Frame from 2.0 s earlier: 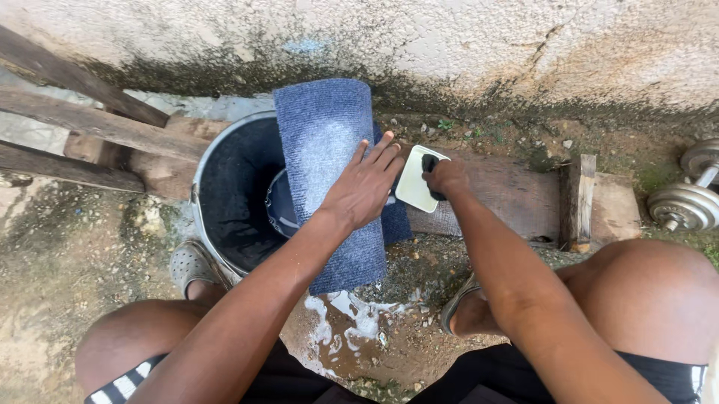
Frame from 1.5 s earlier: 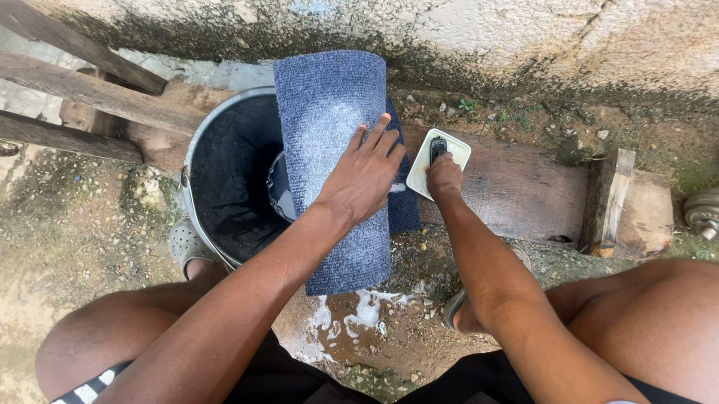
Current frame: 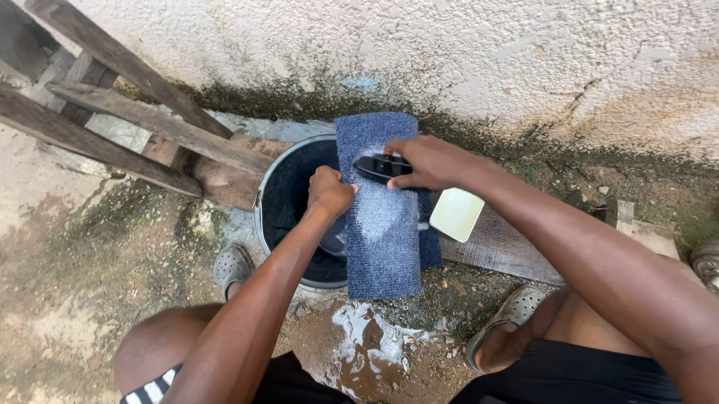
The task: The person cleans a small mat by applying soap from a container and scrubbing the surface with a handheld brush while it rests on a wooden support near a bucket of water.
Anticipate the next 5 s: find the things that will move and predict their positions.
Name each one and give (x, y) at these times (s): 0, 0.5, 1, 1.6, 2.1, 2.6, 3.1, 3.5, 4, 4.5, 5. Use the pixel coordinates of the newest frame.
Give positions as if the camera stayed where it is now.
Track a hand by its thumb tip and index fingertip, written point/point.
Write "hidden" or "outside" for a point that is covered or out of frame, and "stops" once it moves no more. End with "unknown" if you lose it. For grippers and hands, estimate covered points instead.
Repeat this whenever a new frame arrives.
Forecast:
black scrubbing brush: (382, 168) (377, 170) (391, 145) (384, 160) (380, 166) (387, 140) (361, 158) (358, 160) (354, 160) (354, 161) (383, 135)
left hand: (357, 186)/(343, 182) (358, 185)/(345, 185) (359, 186)/(346, 188) (358, 184)/(347, 184) (358, 190)/(345, 189) (358, 189)/(345, 183) (357, 193)/(345, 184) (359, 191)/(345, 198) stops
right hand: (392, 189)/(392, 161) (387, 192)/(380, 168) (397, 166)/(398, 138) (393, 183)/(399, 161) (391, 184)/(394, 164) (392, 160)/(399, 136) (372, 177)/(365, 151) (377, 178)/(352, 152) (370, 176)/(353, 153) (371, 178)/(350, 151) (389, 158)/(395, 132)

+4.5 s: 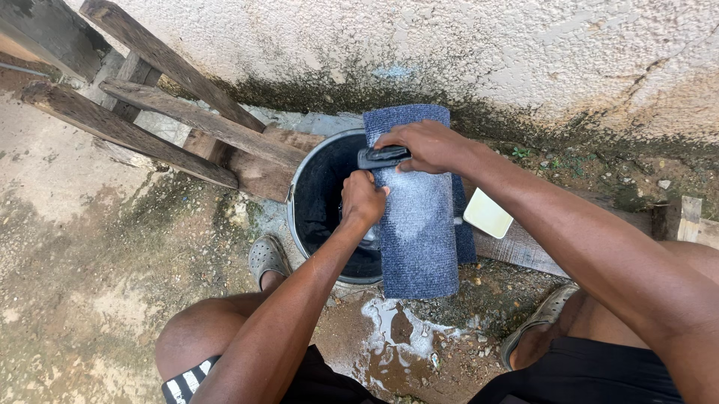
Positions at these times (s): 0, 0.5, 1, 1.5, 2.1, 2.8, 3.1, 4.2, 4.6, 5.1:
blue ribbed mat: (416, 204) (416, 207) (415, 207) (414, 207) (415, 205) (414, 207) (415, 204) (460, 260) stops
black scrubbing brush: (383, 156) (413, 129) (406, 148) (440, 155) (423, 139) (440, 132) (426, 140) (431, 174) (469, 175) (506, 192)
left hand: (389, 188)/(373, 195) (390, 190)/(376, 196) (384, 192)/(373, 195) (385, 188)/(373, 192) (381, 189)/(373, 189) (383, 189)/(374, 188) (383, 187)/(376, 186) (406, 171)/(427, 127) (446, 182)/(456, 155) (474, 203)/(500, 164)
right hand: (400, 174)/(379, 146) (420, 153)/(427, 126) (419, 170)/(424, 150) (437, 172)/(452, 156) (429, 160)/(434, 137) (437, 155)/(447, 128) (435, 162)/(439, 134) (434, 194)/(442, 162) (482, 194)/(486, 131) (556, 191)/(571, 157)

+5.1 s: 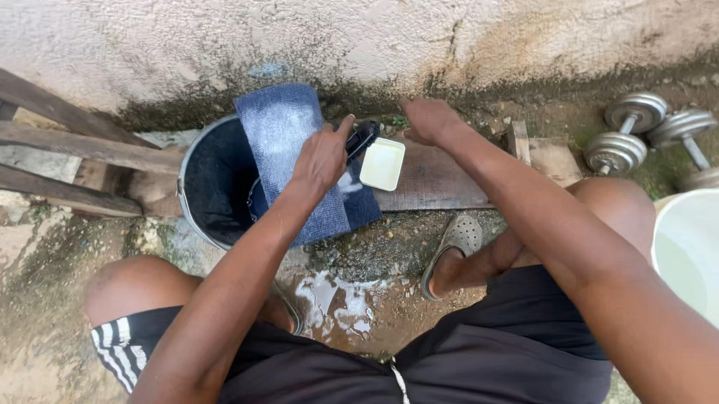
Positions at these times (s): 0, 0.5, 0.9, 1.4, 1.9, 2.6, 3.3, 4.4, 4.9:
blue ribbed mat: (294, 163) (294, 163) (294, 163) (294, 163) (294, 163) (294, 163) (293, 151) (370, 162) (371, 177)
black scrubbing brush: (359, 139) (333, 129) (337, 96) (400, 98) (498, 116) (421, 109) (282, 115) (335, 109) (335, 128)
cream rectangular soap container: (382, 164) (382, 164) (389, 173) (415, 169) (489, 180) (480, 173) stops
left hand: (340, 155)/(348, 119) (332, 140)/(355, 113) (352, 148)/(366, 127) (370, 164)/(387, 125) (442, 181)/(459, 142) (388, 164)/(383, 150) (294, 147)/(287, 156) (332, 131)/(327, 132) (324, 146)/(319, 146)
right hand: (405, 136)/(409, 108) (413, 180)/(423, 170) (395, 187)/(405, 182) (428, 191)/(426, 184) (499, 202)/(500, 198) (444, 179)/(452, 168) (353, 179)/(358, 169) (428, 167)/(441, 166) (411, 188)/(431, 179)

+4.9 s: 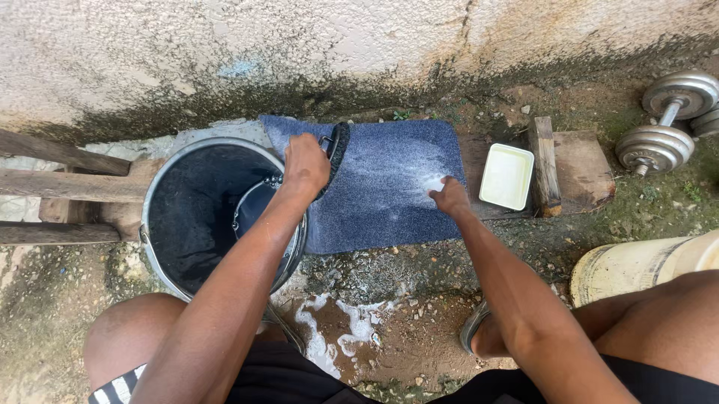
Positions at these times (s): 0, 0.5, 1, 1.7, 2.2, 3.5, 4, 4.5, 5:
black scrubbing brush: (334, 155) (356, 156) (446, 189) (355, 204) (372, 198) (396, 179) stops
cream rectangular soap container: (507, 176) (507, 176) (507, 176) (507, 176) (507, 176) (517, 165) (430, 158) (399, 153) (439, 153)
left hand: (319, 152)/(313, 152) (351, 150)/(342, 151) (373, 205)/(374, 157) (338, 200)/(333, 171) (335, 202)/(328, 174) (389, 198)/(410, 140) (332, 187)/(329, 139) (335, 191)/(333, 145) (384, 203)/(397, 152)
right hand: (422, 188)/(443, 175) (347, 190)/(364, 148) (429, 191)/(455, 178) (365, 221)/(357, 199) (392, 222)/(384, 192) (507, 188)/(510, 183) (450, 175)/(449, 173) (425, 164)/(430, 164) (458, 169)/(458, 167)

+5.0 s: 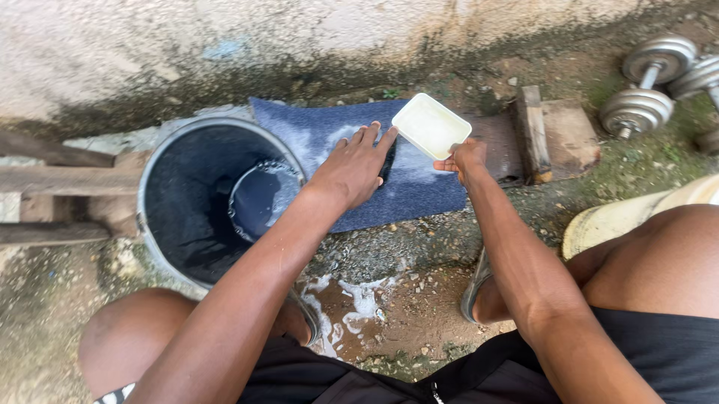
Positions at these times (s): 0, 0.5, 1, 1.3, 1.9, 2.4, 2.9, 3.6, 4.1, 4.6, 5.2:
black scrubbing brush: (389, 160) (389, 160) (389, 160) (386, 141) (352, 202) (350, 184) (365, 158) (351, 164) (347, 181) (350, 188) (356, 190)
cream rectangular soap container: (431, 127) (488, 139) (471, 143) stops
left hand: (378, 180)/(390, 126) (417, 186)/(442, 127) (339, 176)/(348, 116) (330, 176)/(333, 136) (329, 179)/(334, 154) (314, 183)/(322, 158) (309, 160)/(321, 125) (329, 160)/(333, 99) (309, 151)/(310, 96) (311, 160)/(324, 106) (310, 160)/(333, 117)
right hand: (450, 145)/(450, 143) (482, 167)/(481, 164) (412, 154)/(442, 151) (389, 162)/(384, 136) (372, 218)/(349, 193) (383, 204)/(352, 184) (399, 181)/(367, 159) (366, 182)/(355, 152) (365, 202)/(361, 173) (381, 204)/(384, 186) (378, 211)/(390, 187)

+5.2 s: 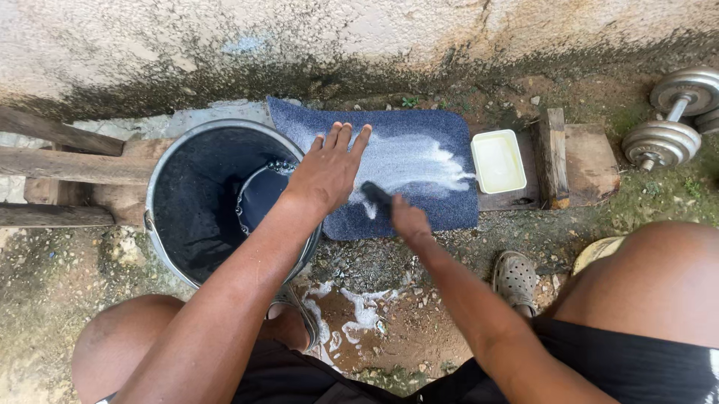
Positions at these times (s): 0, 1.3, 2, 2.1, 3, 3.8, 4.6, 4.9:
black scrubbing brush: (377, 196) (397, 168) (409, 140) (393, 140) (458, 175) (396, 211) (447, 183) (411, 187)
left hand: (339, 165)/(366, 123) (341, 177)/(353, 129) (340, 161)/(360, 113) (341, 158)/(359, 110) (337, 166)/(357, 118) (347, 178)/(371, 132) (336, 172)/(356, 127) (336, 171)/(358, 125)
right hand: (395, 217)/(409, 194) (405, 189)/(422, 170) (416, 151)/(432, 135) (397, 155)/(403, 144) (444, 197)/(472, 179) (401, 230)/(413, 217) (431, 193)/(452, 193) (411, 205)/(428, 194)

